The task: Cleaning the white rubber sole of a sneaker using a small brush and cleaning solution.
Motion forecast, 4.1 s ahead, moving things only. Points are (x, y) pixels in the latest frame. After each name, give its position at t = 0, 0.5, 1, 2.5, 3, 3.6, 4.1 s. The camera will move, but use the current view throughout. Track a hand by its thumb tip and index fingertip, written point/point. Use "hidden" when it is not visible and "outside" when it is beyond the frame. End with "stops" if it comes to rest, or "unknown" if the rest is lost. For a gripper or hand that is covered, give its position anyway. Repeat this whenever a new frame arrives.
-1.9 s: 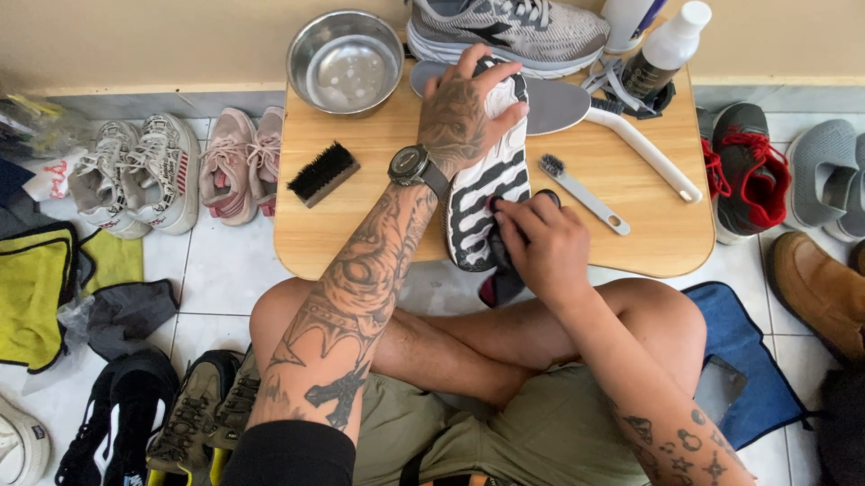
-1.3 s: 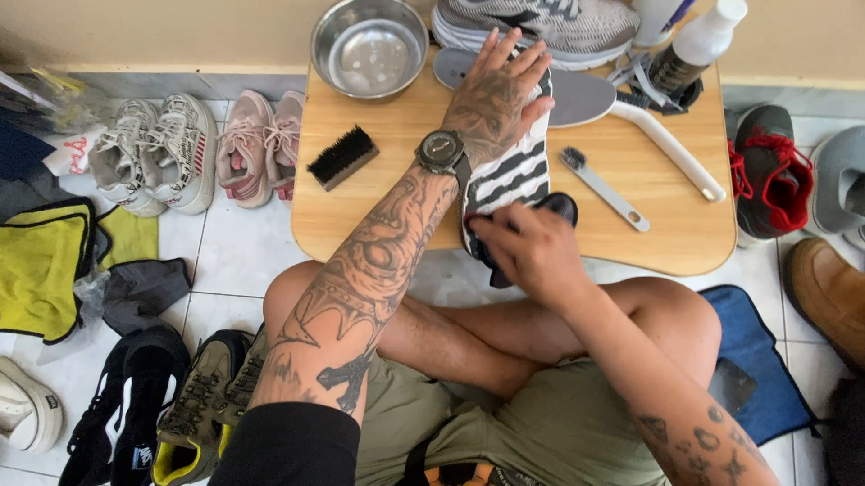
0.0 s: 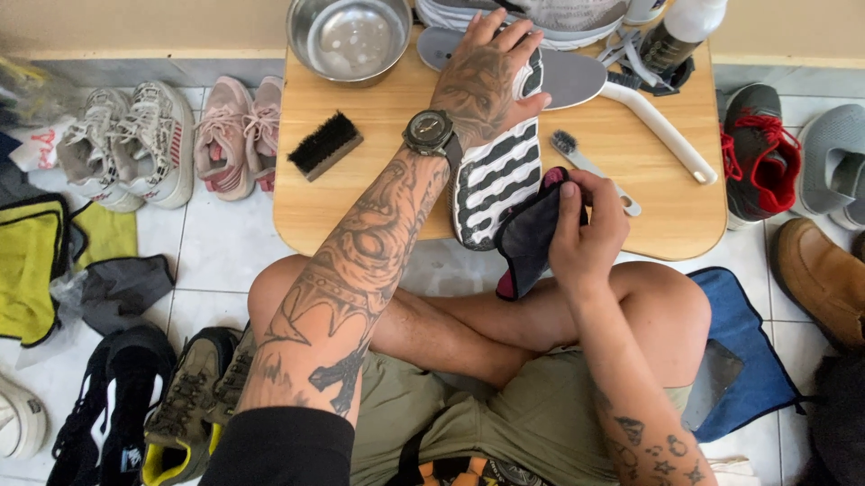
dark grey cleaning cloth: (528, 236) (504, 247) (519, 250) (506, 248) stops
right hand: (571, 189)/(571, 177) (501, 218)/(501, 201) (525, 202)/(513, 187) (478, 255)/(472, 239) (484, 259)/(475, 243) (488, 242)/(485, 227) (477, 257)/(474, 253)

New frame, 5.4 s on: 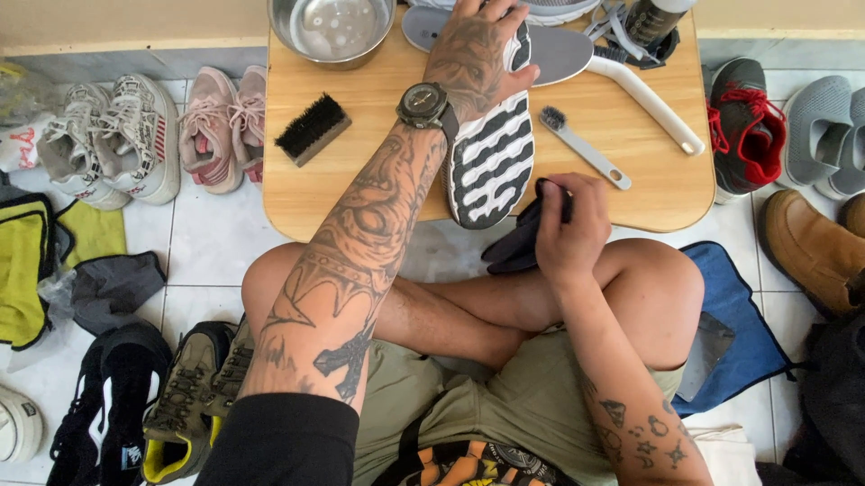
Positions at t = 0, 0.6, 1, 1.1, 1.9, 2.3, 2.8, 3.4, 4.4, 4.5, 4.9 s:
dark grey cleaning cloth: (522, 236) (488, 240) (504, 247) (489, 236) (496, 217) (510, 234) (515, 230) (515, 226) (529, 208) (519, 215) (512, 232)
left hand: (532, 66)/(525, 11) (533, 62)/(524, 15) (533, 66)/(523, 14) (534, 64)/(520, 17) (533, 62)/(516, 19) (530, 62)/(522, 12) (532, 61)/(525, 9) (534, 63)/(529, 4) (532, 61)/(518, 12) (531, 61)/outside (517, 51)/outside
right hand: (549, 186)/(553, 180) (490, 210)/(488, 199) (500, 184)/(501, 176) (485, 210)/(474, 195) (478, 212)/(466, 195) (536, 166)/(557, 161) (529, 175)/(523, 160) (526, 202)/(517, 186) (534, 174)/(538, 165) (518, 201)/(519, 190) (522, 170)/(526, 162)

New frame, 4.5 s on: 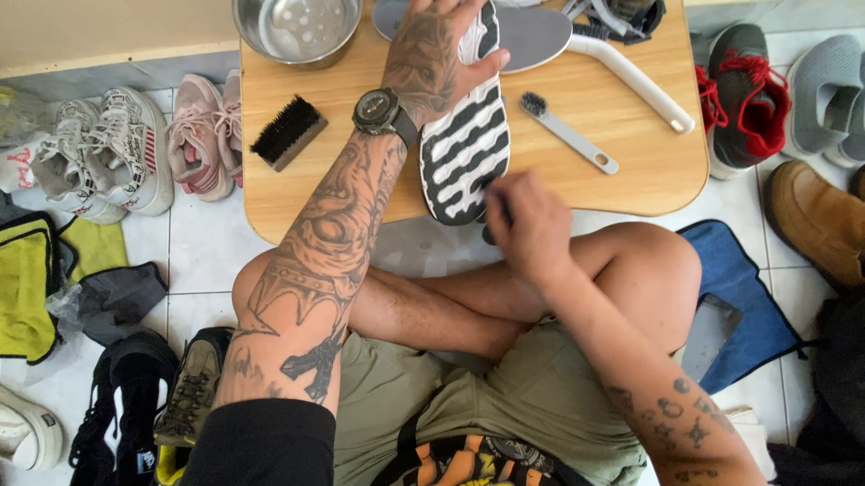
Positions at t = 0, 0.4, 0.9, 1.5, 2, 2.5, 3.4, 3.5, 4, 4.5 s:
grey knit sneaker with black-and-white sole: (465, 108) (465, 115) (466, 107) (458, 121) (456, 123) (460, 123) stops
dark grey cleaning cloth: (497, 215) (490, 233) (505, 212) (489, 217) (491, 227) (476, 233) stops
left hand: (501, 56)/outside (486, 47)/outside (503, 60)/(484, 3) (497, 71)/outside (483, 56)/outside (484, 53)/(487, 6) stops
right hand: (496, 200)/(496, 189) (497, 169)/(500, 161) (513, 173)/(506, 163) (493, 170)/(481, 157) (490, 163)/(481, 150) (455, 164)/(443, 151) (461, 148)/(451, 133) (444, 175)/(429, 158) (442, 168)/(437, 160) (452, 146)/(443, 134)

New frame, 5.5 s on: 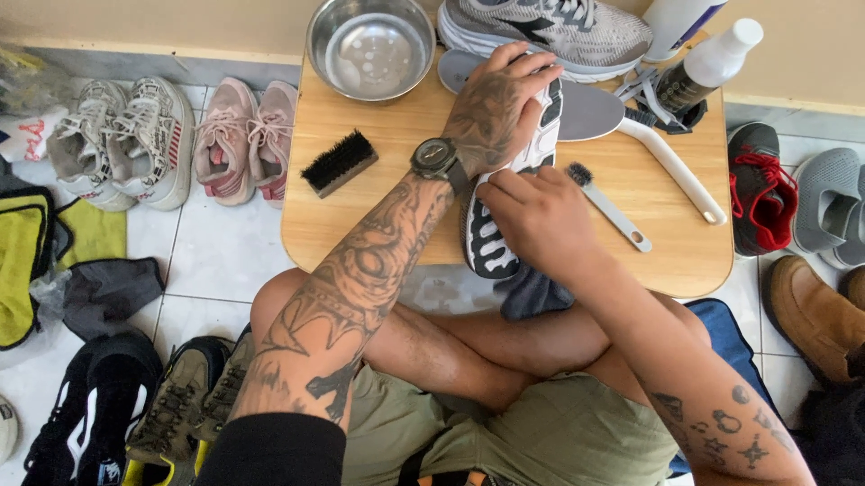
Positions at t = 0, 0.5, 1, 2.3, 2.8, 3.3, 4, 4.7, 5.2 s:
grey knit sneaker with black-and-white sole: (512, 167) (511, 164) (506, 165) (502, 174) (483, 189) stops
dark grey cleaning cloth: (532, 288) (532, 288) (523, 287) (530, 270) (530, 265) (518, 265) (515, 270) (499, 267) (516, 272)
left hand: (528, 101)/(561, 68) (527, 98)/(560, 66) (523, 96)/(556, 65) (509, 159)/(468, 102) (493, 227)/(455, 163) (488, 228)/(453, 170) (486, 223)/(450, 165) (482, 231)/(457, 167) (489, 226)/(453, 164)
right hand: (497, 203)/(486, 187) (504, 200)/(492, 187) (498, 190)/(497, 185) (538, 204)/(540, 195) (503, 157)/(499, 149) (476, 152)/(473, 155) (466, 162)/(475, 166) (473, 205)/(483, 204) (465, 152)/(474, 148)

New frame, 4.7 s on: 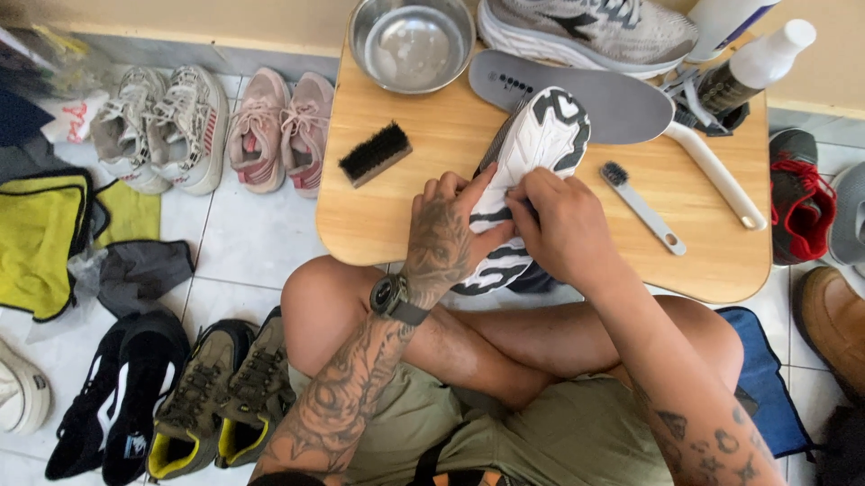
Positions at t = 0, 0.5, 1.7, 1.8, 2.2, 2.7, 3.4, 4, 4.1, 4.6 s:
dark grey cleaning cloth: (534, 267) (551, 273) (534, 268) (533, 270) (543, 266) (575, 231) (562, 254) (556, 261) (545, 267) (543, 286)
left hand: (516, 230)/(494, 165) (525, 226)/(491, 162) (523, 222)/(475, 190) (519, 221)/(479, 190) (523, 220)/(476, 187) (527, 222)/(476, 183) (530, 218)/(476, 185) (531, 215)/(476, 182) (531, 218)/(476, 185) (491, 190)/(494, 191)
right hand: (511, 204)/(522, 203) (505, 151)/(515, 146) (515, 201)/(519, 195) (508, 203)/(510, 199) (537, 191)/(541, 188) (569, 102)/(581, 99) (551, 120)/(564, 125) (555, 135)/(565, 143) (524, 178)/(539, 181) (571, 205)/(567, 206)

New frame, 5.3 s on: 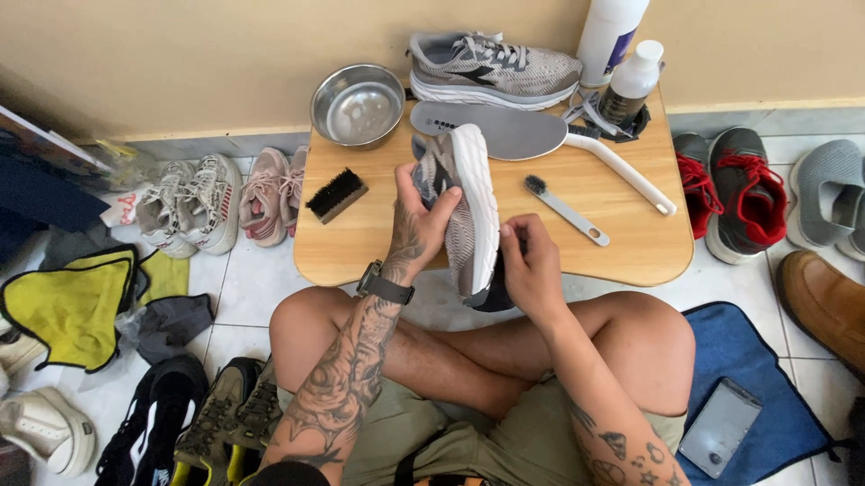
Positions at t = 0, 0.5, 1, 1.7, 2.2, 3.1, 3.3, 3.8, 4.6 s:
grey knit sneaker with black-and-white sole: (459, 209) (482, 201) (477, 197) (466, 196) (464, 184) (485, 188) stops
dark grey cleaning cloth: (496, 286) (520, 266) (503, 270) (487, 278) (485, 289) (494, 293) (508, 288) (517, 292) (532, 298)
left hand: (465, 186)/(430, 165) (492, 190)/(479, 156) (483, 180)/(467, 153) (459, 175)/(448, 153) (461, 145)/(444, 118) (487, 153)/(476, 136) (483, 151)/(469, 134) (480, 148)/(471, 131) (511, 172)/(482, 134)
right hand: (505, 228)/(502, 232) (558, 229)/(548, 226) (499, 238)/(495, 220) (495, 250)/(499, 243) (521, 252)/(515, 244) (533, 257)/(530, 251) (491, 282)/(533, 253) (519, 269)/(524, 267) (602, 263)/(577, 274)

